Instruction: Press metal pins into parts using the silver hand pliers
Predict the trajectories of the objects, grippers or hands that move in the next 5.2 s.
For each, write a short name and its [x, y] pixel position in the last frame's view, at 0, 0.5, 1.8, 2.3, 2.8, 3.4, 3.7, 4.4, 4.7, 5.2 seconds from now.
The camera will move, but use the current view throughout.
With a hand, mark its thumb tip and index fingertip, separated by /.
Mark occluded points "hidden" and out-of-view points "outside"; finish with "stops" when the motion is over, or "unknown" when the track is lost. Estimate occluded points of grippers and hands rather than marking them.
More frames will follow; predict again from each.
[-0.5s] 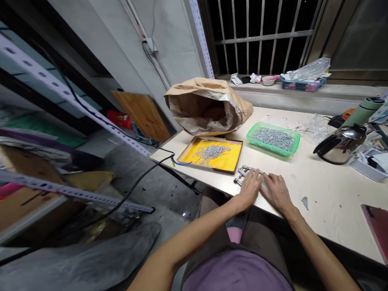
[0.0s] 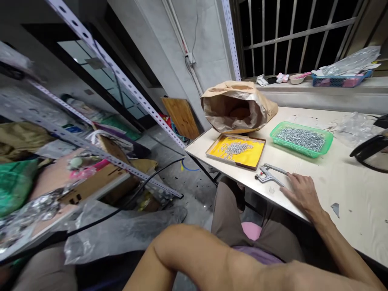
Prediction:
right hand: [281, 185]/[285, 172] [281, 185]/[285, 174] [279, 185]/[283, 174] [283, 182]/[281, 175] [280, 187]/[275, 182] [285, 184]/[281, 184] [286, 185]/[280, 185] [285, 182]/[280, 184] [282, 184]/[278, 183] [281, 182]/[278, 182]

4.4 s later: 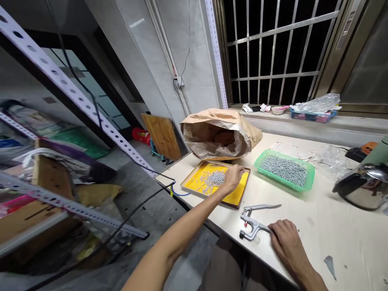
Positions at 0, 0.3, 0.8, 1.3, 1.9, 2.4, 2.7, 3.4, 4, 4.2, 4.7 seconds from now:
silver hand pliers: [255, 223] [254, 223] [254, 223] [253, 222] [246, 226] [249, 221] [254, 223] [255, 224] [254, 225] [254, 227] [254, 229]
left hand: [242, 171]/[244, 173] [232, 175]/[232, 178] [231, 176]/[234, 177] [239, 184]/[236, 185] [235, 184]/[230, 186] [241, 216]/[239, 217] [248, 225]/[242, 229] [248, 228]/[240, 229] [248, 237]/[238, 233] [248, 238]/[238, 236] [250, 239]/[239, 236]
right hand: [275, 229]/[269, 231] [271, 231]/[267, 229] [270, 228]/[266, 228] [266, 219]/[262, 211] [232, 187]/[231, 191] [249, 202]/[248, 197] [271, 232]/[267, 228] [278, 231]/[270, 234] [278, 233]/[271, 236] [279, 233]/[271, 238] [278, 235]/[272, 240]

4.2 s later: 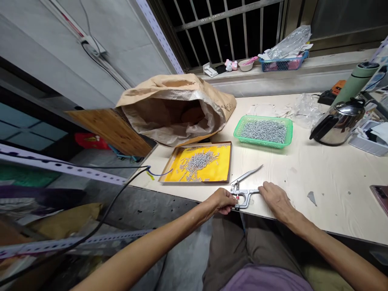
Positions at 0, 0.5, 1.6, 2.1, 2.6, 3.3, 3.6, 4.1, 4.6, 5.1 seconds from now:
silver hand pliers: [246, 192] [246, 193] [246, 192] [247, 193] [247, 191] [259, 187] [258, 186] [245, 185] [243, 186] [246, 189]
left hand: [242, 202]/[233, 204] [244, 202]/[234, 204] [242, 201]/[237, 204] [242, 201]/[237, 204] [241, 200]/[238, 203] [257, 196]/[258, 180] [259, 189]/[256, 186] [263, 195]/[265, 183] [268, 197]/[273, 189] [236, 193]/[238, 195]
right hand: [268, 189]/[262, 195] [268, 191]/[263, 196] [260, 198]/[251, 171] [261, 198]/[255, 175] [260, 195]/[257, 179] [265, 197]/[259, 180] [264, 185]/[263, 187] [264, 177]/[259, 167] [255, 169]/[247, 167] [266, 171]/[258, 170]

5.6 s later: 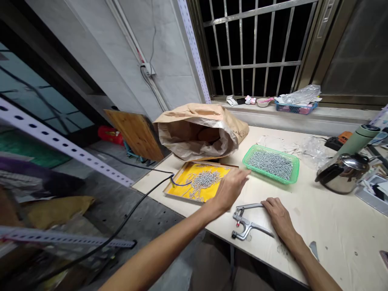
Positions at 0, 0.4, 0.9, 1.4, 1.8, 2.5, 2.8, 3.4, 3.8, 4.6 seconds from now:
left hand: [245, 180]/[248, 177] [218, 185]/[220, 188] [225, 190]/[226, 194] [240, 225]/[234, 229] [240, 227]/[233, 233] [237, 231]/[233, 233] [240, 237]/[232, 236] [236, 238]/[235, 239] stops
right hand: [268, 207]/[261, 203] [268, 206]/[259, 204] [267, 207]/[260, 203] [260, 229]/[256, 220] [265, 230]/[258, 227] [267, 228]/[259, 228] [266, 229]/[258, 228] [263, 207]/[261, 210] [263, 205]/[261, 209] [259, 239]/[260, 214]

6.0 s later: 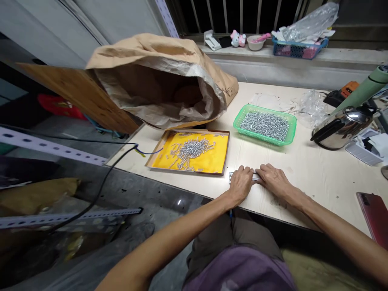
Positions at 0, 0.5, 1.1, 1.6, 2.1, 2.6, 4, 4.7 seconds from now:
silver hand pliers: [254, 177] [240, 181] [238, 183] [236, 181] [236, 181] [236, 181] [247, 183] [247, 185]
left hand: [253, 181]/[252, 176] [266, 197]/[266, 185] [262, 199]/[262, 190] [212, 141]/[211, 144] [211, 142]/[208, 147] [201, 147]/[200, 149] [242, 187]/[230, 191] [242, 192]/[231, 195]
right hand: [258, 179]/[257, 176] [258, 161]/[257, 161] [225, 176]/[224, 179] [268, 138]/[265, 133] [218, 141]/[214, 144] [194, 147]/[202, 153] [264, 190]/[255, 187] [257, 193]/[253, 165]

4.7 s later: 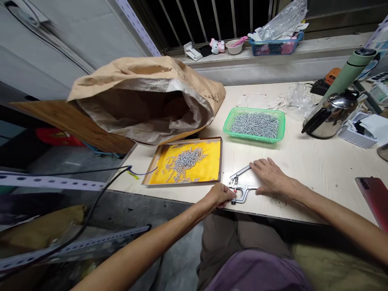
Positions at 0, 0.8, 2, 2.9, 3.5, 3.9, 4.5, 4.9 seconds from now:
silver hand pliers: [243, 187] [253, 184] [240, 188] [237, 190] [238, 192] [238, 192] [242, 191] [242, 191]
left hand: [241, 194]/[230, 199] [252, 191]/[252, 178] [258, 237]/[256, 230] [214, 157]/[215, 162] [199, 158]/[200, 162] [208, 175]/[209, 179] [238, 196]/[229, 201] [241, 201]/[228, 202]
right hand: [257, 193]/[248, 166] [260, 189]/[257, 178] [233, 196]/[233, 199] [241, 168]/[235, 168] [198, 153]/[200, 159] [212, 160]/[203, 154] [255, 192]/[253, 191] [253, 194]/[252, 187]

